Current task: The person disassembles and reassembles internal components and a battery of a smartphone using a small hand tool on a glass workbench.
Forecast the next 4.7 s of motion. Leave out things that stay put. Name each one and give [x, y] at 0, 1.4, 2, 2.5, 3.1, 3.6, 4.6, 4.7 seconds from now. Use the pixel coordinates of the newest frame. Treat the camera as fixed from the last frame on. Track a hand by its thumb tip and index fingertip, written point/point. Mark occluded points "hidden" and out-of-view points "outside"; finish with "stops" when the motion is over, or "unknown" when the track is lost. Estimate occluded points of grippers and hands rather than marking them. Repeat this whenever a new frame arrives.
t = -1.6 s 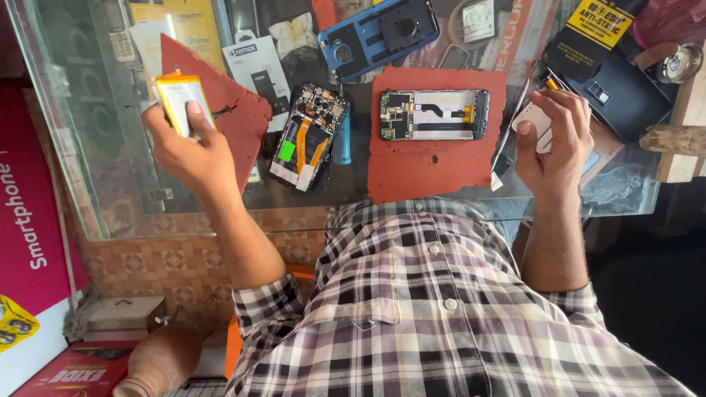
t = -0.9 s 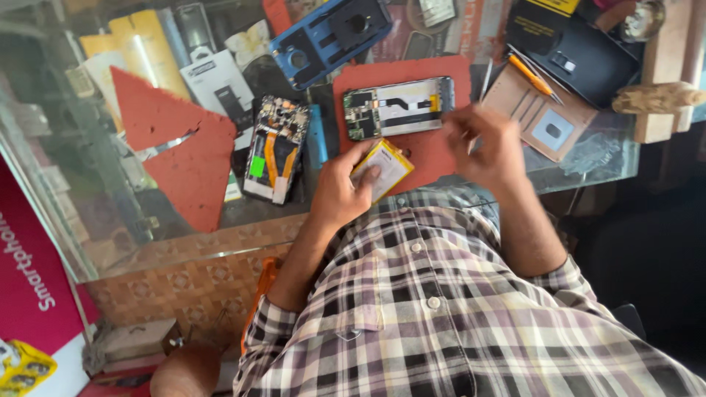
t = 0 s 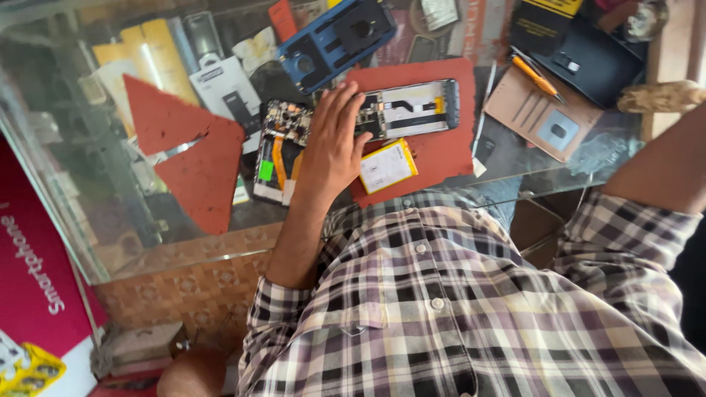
green toothbrush: hidden [420, 109] [438, 106] [416, 126] [432, 113] [442, 96] [530, 73] [530, 73]
left hand: [369, 135]/[360, 96] [368, 138]/[355, 127] [370, 136]/[350, 115] [371, 139]/[341, 101] [374, 139]/[354, 121] [372, 138]/[354, 122] [370, 137]/[354, 100] [370, 135]/[354, 100]
right hand: [668, 13]/outside [389, 115]/[384, 113] [408, 103]/[405, 103] [382, 136]/[378, 131] [396, 110]/[395, 109] [408, 92]/[405, 86] [589, 51]/[586, 40] [520, 76]/[517, 69]

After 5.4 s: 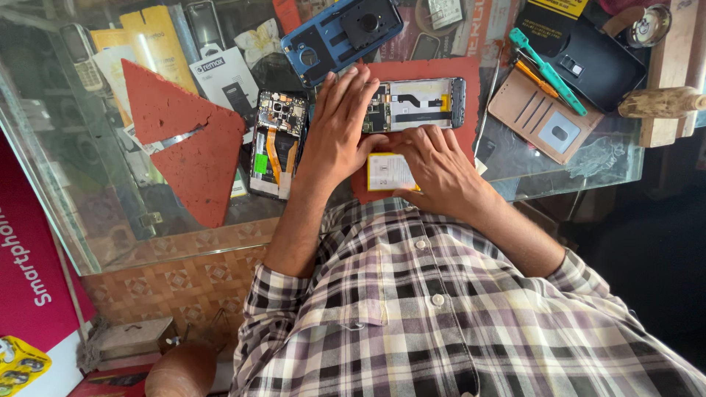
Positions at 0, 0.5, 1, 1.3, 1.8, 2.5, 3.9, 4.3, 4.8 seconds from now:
yellow-edged phone battery: [394, 172] [456, 121] [437, 141] [426, 115] [435, 99] [433, 109] [419, 113] [421, 109] [431, 81]
left hand: [386, 137]/[372, 80] [392, 140]/[374, 87] [415, 147]/[415, 138] [408, 132]/[404, 143] [407, 132]/[415, 129] [391, 136]/[382, 107] [390, 128]/[382, 90] [386, 122]/[378, 83] [394, 120]/[367, 76]
right hand: [396, 197]/[396, 142] [462, 129]/[465, 113] [433, 147]/[443, 130] [440, 131]/[445, 98] [451, 108]/[456, 84] [443, 137]/[438, 91] [422, 143]/[423, 82] [427, 138]/[426, 87] [441, 93]/[442, 84]

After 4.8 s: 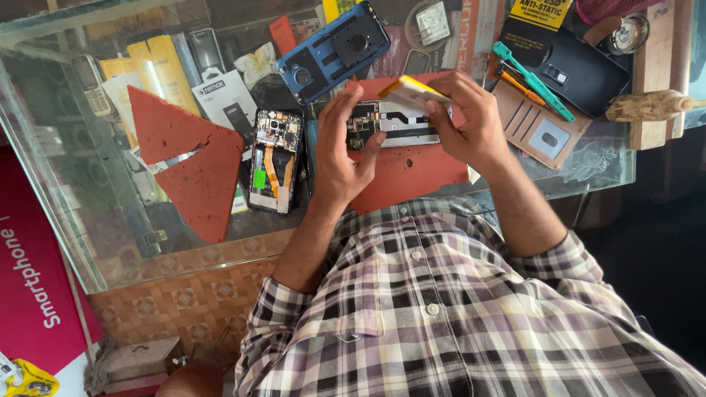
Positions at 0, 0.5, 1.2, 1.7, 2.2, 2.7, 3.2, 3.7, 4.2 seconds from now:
yellow-edged phone battery: [417, 94] [416, 148] [413, 158] [410, 147] [410, 129] [419, 140] [415, 144] [429, 122] [411, 120]
left hand: [383, 133]/[355, 92] [414, 150]/[410, 142] [409, 152]/[408, 148] [413, 145]/[403, 143] [408, 150]/[403, 153] [406, 143]/[406, 144] [420, 146]/[415, 138] [403, 138]/[397, 110] [390, 134]/[397, 137]
right hand: [427, 105]/[427, 96] [424, 140]/[421, 132] [431, 152]/[427, 147] [420, 150]/[426, 137] [422, 152]/[424, 141] [428, 151]/[426, 139] [422, 155]/[431, 145] [430, 139]/[442, 130] [404, 182]/[426, 111]

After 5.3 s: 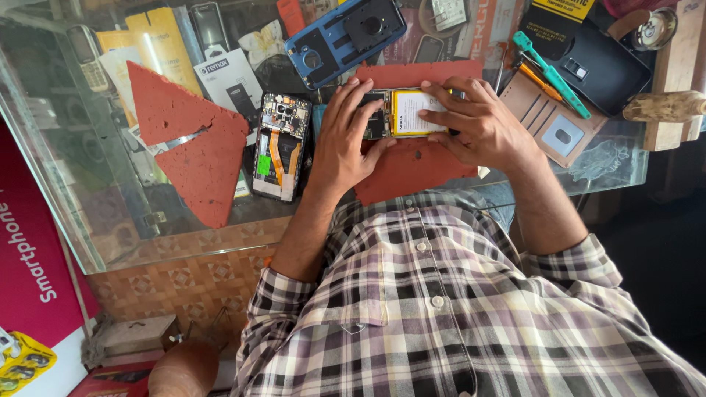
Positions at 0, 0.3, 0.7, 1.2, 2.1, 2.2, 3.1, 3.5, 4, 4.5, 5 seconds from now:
yellow-edged phone battery: [420, 112] [418, 113] [420, 113] [423, 87] [419, 152] [415, 154] [408, 126] [419, 117] stops
left hand: [394, 142]/[379, 103] [397, 141]/[382, 103] [399, 135]/[379, 96] [394, 134]/[370, 89] [420, 148]/[416, 142] [415, 147]/[414, 144] [392, 132]/[395, 128] [360, 116]/[355, 90] [395, 150]/[377, 111] [388, 138]/[380, 107] [395, 145]/[394, 106]
right hand: [438, 141]/[423, 113] [440, 139]/[423, 114] [438, 141]/[419, 108] [454, 91]/[448, 85] [436, 147]/[446, 142] [434, 149]/[443, 145] [424, 152]/[432, 138] [444, 128]/[448, 120] [429, 144]/[432, 120] [419, 145]/[416, 124] [425, 147]/[421, 111]

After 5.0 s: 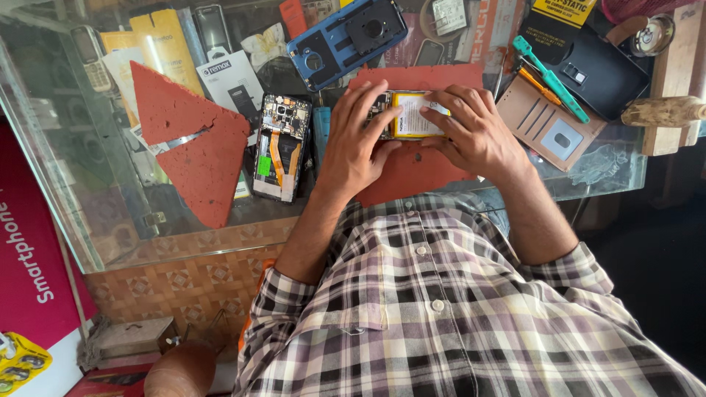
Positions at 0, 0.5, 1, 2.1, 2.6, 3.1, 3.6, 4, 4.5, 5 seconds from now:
yellow-edged phone battery: [420, 115] [434, 108] [425, 108] [421, 117] [424, 117] [405, 143] [417, 183] stops
opened smartphone with silver battery bay: [414, 115] [414, 115] [414, 115] [410, 118] [413, 118] [392, 133] [417, 164] [421, 159] [423, 157] [427, 156]
left hand: [398, 145]/[398, 107] [408, 114]/[409, 95] [411, 113]/[408, 109] [405, 128]/[393, 99] [368, 119]/[363, 105] [389, 145]/[387, 117] [406, 156]/[408, 137] [412, 159]/[408, 138] stops
right hand: [428, 148]/[425, 112] [439, 114]/[445, 94] [438, 121]/[442, 115] [436, 137]/[427, 127] [422, 148]/[423, 108] [403, 167]/[422, 137] [432, 150]/[433, 119] [431, 151]/[432, 125] [426, 147]/[430, 122] [431, 154]/[433, 126]

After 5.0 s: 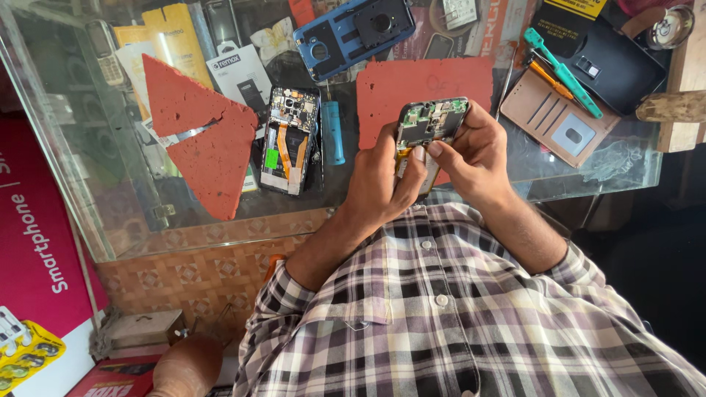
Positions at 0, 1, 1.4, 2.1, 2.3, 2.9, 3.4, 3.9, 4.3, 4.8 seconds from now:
yellow-edged phone battery: [421, 169] [428, 170] [429, 170] [436, 129] stops
opened smartphone with silver battery bay: [427, 143] [438, 142] [440, 142] [425, 128] [421, 127] [423, 130] [426, 131] [433, 129] stops
black motherboard cover plate: [377, 22] [377, 22] [377, 22] [377, 22] [377, 22] [380, 32] [415, 44] [422, 105] [424, 112] [416, 114]
left hand: [419, 151]/[412, 124] [429, 158]/[423, 121] [428, 159]/[421, 128] [363, 141]/[376, 148] [365, 144]/[359, 137] [372, 135]/[362, 121] [375, 134]/[368, 122] [392, 143]/[381, 122] [397, 155]/[376, 108] [401, 130]/[383, 95]
right hand: [433, 144]/[435, 115] [443, 144]/[446, 115] [441, 147]/[449, 103] [428, 161]/[421, 101] [425, 146]/[418, 96] [404, 41]/[390, 6] [424, 33]/[413, 5] [418, 114]/[413, 79] [421, 136]/[413, 90] [431, 135]/[416, 95]

